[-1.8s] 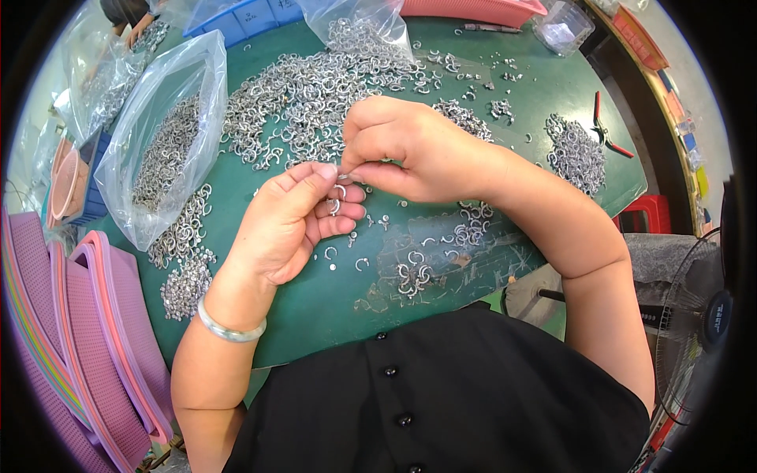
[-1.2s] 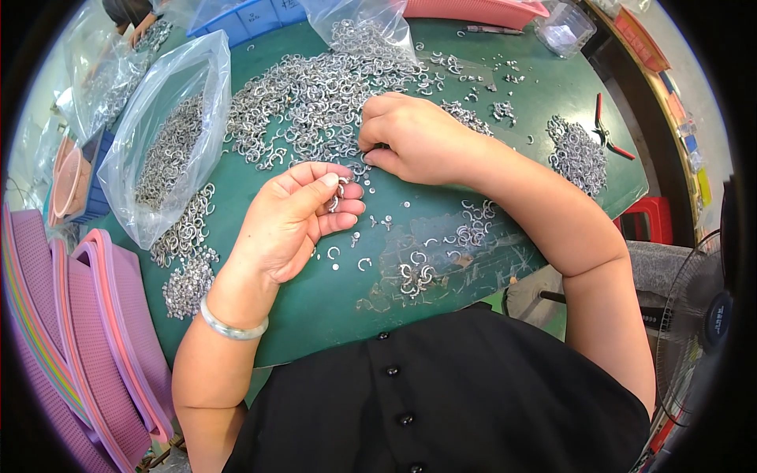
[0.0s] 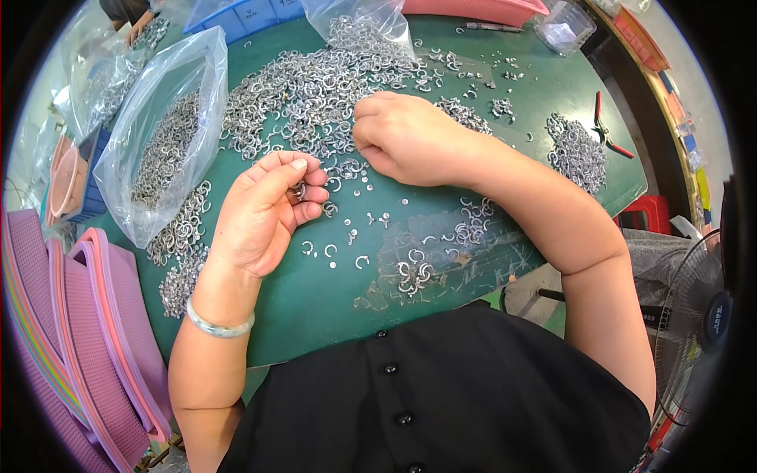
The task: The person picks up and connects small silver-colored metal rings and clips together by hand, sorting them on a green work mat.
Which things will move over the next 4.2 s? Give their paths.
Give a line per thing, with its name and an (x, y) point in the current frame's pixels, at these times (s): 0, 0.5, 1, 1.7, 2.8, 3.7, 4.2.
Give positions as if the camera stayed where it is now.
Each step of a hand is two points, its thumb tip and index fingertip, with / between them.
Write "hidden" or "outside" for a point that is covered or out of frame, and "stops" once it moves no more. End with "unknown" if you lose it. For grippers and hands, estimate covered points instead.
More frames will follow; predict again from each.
silver C-shaped ring: hidden hidden hidden (347, 175) (423, 241) (430, 242) (430, 242)
left hand: (300, 161)/(310, 164) (300, 163)/(311, 165) (307, 166)/(314, 166) (343, 178)/(341, 174) (298, 166)/(309, 166) (300, 168)/(312, 168) (329, 175)/(334, 175)
right hand: (371, 147)/(375, 145) (376, 174)/(376, 169) (370, 162)/(369, 159) (361, 174)/(361, 165) (437, 237)/(442, 228) (369, 159)/(369, 154) (351, 163)/(349, 162)

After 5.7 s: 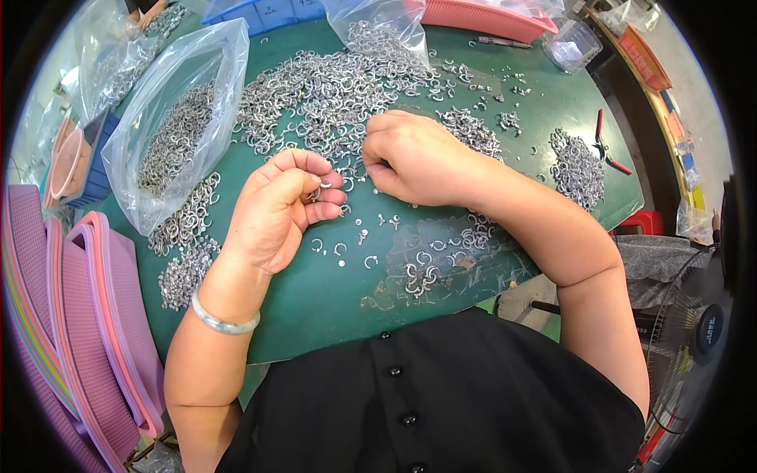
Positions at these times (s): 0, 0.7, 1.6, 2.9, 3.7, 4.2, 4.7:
silver C-shaped ring: hidden hidden hidden (344, 173) (413, 241) (415, 238) (418, 235)
left hand: (314, 180)/(325, 167) (324, 166)/(325, 166) (311, 160)/(320, 159) (333, 172)/(339, 168) (327, 175)/(333, 170) (324, 174)/(331, 169) (322, 172)/(328, 168)
right hand: (378, 169)/(382, 166) (360, 161)/(365, 157) (365, 171)/(370, 166) (350, 163)/(355, 166) (416, 234)/(418, 228) (427, 223)/(428, 217) (429, 228)/(432, 219)

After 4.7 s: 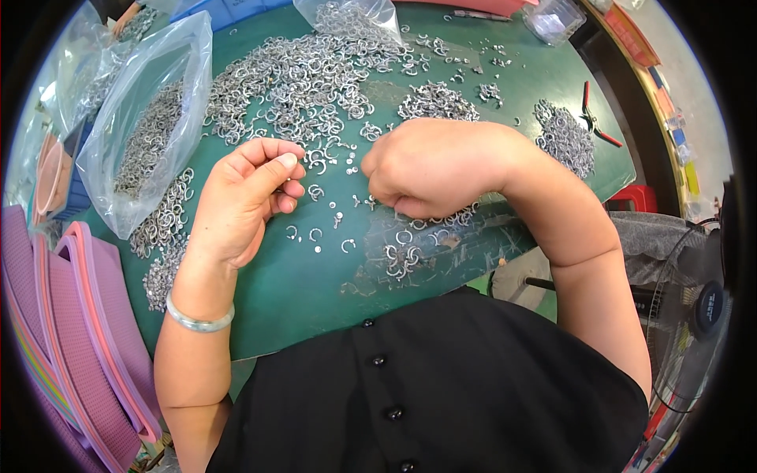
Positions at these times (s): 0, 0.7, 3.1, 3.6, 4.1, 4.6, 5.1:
right hand: (409, 207)/(412, 198) (366, 147)/(368, 143) (353, 141)/(337, 136) (350, 139)/(357, 132) (371, 126)/(373, 123) (344, 124)/(344, 120) (344, 115)/(342, 112)

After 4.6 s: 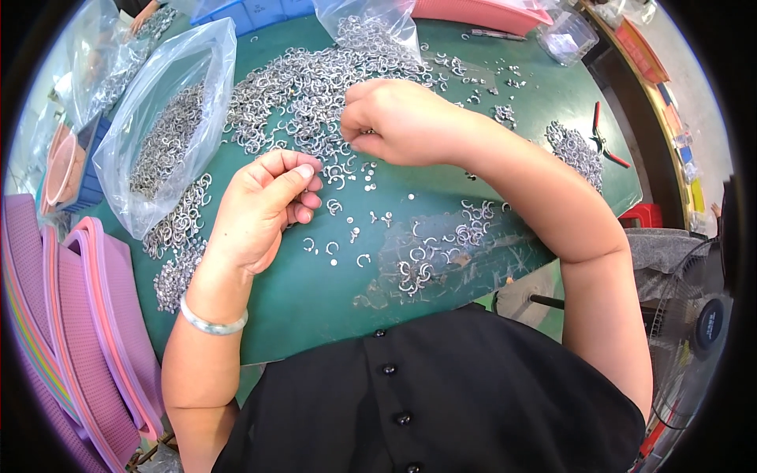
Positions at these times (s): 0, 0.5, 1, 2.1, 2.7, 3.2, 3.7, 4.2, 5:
right hand: (361, 140)/(361, 137) (362, 131)/(360, 128) (359, 135)/(362, 132) (356, 139)/(354, 136) (347, 144)/(349, 138) (346, 157)/(342, 145) (357, 167)/(357, 158) (426, 222)/(426, 213) (360, 150)/(360, 145)

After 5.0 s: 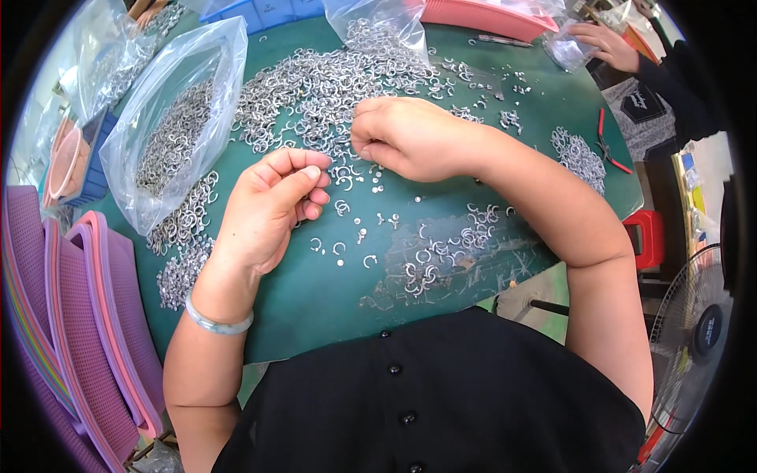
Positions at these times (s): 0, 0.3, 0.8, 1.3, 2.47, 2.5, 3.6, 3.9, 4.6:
left hand: (315, 168)/(327, 161) (323, 173)/(332, 165) (332, 175)/(336, 173) (318, 168)/(323, 165) stops

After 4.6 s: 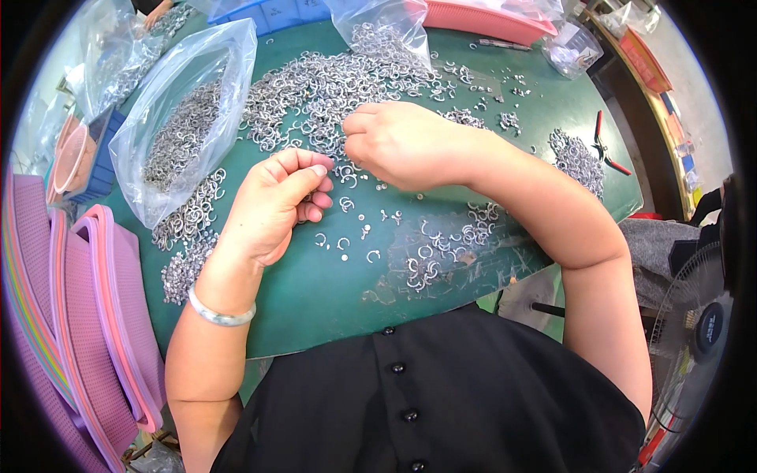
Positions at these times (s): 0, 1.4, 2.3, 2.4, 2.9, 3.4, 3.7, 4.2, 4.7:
bunch of small silver rings: hidden hidden (315, 182) (313, 185) (314, 191) (313, 192) (315, 192) (320, 202) (340, 216)
left hand: (320, 165)/(329, 165) (336, 166)/(342, 159) (307, 160)/(326, 155) (309, 160)/(326, 155) (314, 163)/(330, 162) (316, 165)/(331, 163) (318, 167)/(331, 163) (330, 170)/(340, 169) (355, 182)/(362, 192)
right hand: (367, 164)/(374, 157) (365, 162)/(363, 154) (413, 156)/(411, 151) (401, 161)/(393, 157) (395, 164)/(389, 160) (395, 175)/(396, 168) (395, 176)/(397, 171) (390, 175)/(395, 168) (383, 173)/(382, 165)

